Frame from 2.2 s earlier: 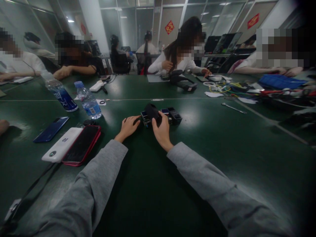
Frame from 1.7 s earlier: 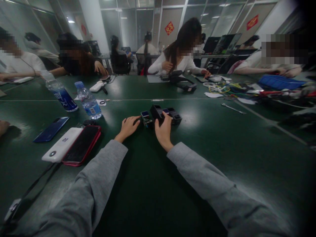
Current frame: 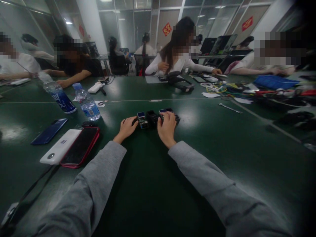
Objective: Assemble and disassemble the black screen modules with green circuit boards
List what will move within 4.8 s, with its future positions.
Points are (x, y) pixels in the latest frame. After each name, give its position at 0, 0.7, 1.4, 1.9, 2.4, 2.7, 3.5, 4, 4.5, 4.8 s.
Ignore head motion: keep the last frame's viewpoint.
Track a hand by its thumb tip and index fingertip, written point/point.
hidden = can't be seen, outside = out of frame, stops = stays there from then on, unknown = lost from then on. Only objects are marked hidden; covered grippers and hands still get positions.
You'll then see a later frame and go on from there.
right hand: (160, 119)/(160, 113) (174, 117)/(171, 115) (175, 118)/(174, 114) (160, 126)/(157, 120) (160, 126)/(159, 120) (160, 125)/(159, 119) (160, 126)/(157, 119) (166, 121)/(164, 115) (166, 121)/(163, 117) (171, 119)/(167, 114)

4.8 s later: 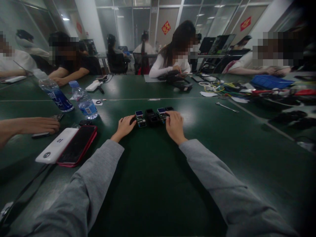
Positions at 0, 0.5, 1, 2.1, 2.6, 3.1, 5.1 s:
right hand: (169, 118)/(165, 113) (172, 118)/(175, 112) (172, 119)/(175, 113) (173, 119)/(176, 112) (173, 119)/(176, 112) (172, 118)/(176, 112) (229, 134)/(226, 126)

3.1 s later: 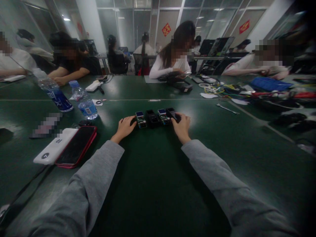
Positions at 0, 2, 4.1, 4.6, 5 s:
right hand: (173, 119)/(177, 113) (230, 136)/(227, 128) unknown

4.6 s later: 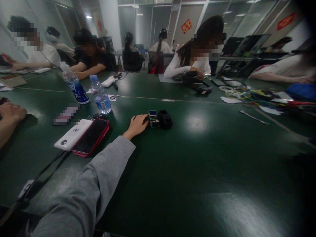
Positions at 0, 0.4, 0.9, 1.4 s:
green circuit board with screen: (154, 118) (154, 118) (153, 120) (223, 154)

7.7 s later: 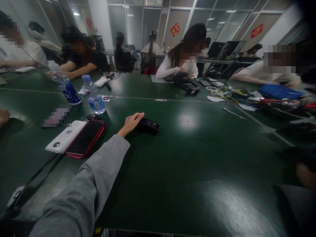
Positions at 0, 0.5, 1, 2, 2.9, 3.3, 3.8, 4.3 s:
black plastic module casing: (148, 125) (147, 124) (149, 124) (147, 124) (140, 120) stops
black plastic module casing: hidden (202, 127) (150, 116) (162, 125) stops
left hand: (142, 114)/(144, 115) (141, 115)/(143, 115) (141, 114)/(143, 112) (143, 121)/(143, 112) (139, 114)/(140, 110) (141, 115)/(142, 111) stops

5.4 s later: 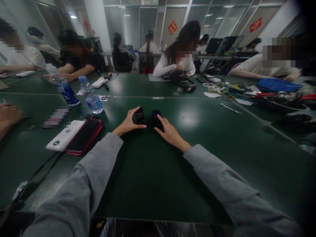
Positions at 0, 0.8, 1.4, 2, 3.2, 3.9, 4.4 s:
black plastic module casing: (138, 116) (131, 119) stops
black plastic module casing: (157, 120) (157, 120) (171, 110) (166, 119) (166, 122) (165, 118) (165, 118)
left hand: (143, 127)/(139, 108) (134, 128)/(135, 111) (134, 128)/(134, 111) (134, 128)/(135, 112) (159, 124)/(165, 117) unknown
right hand: (156, 129)/(158, 114) (156, 129)/(158, 114) (167, 120)/(175, 106) (164, 125)/(166, 113) (162, 124)/(164, 115) stops

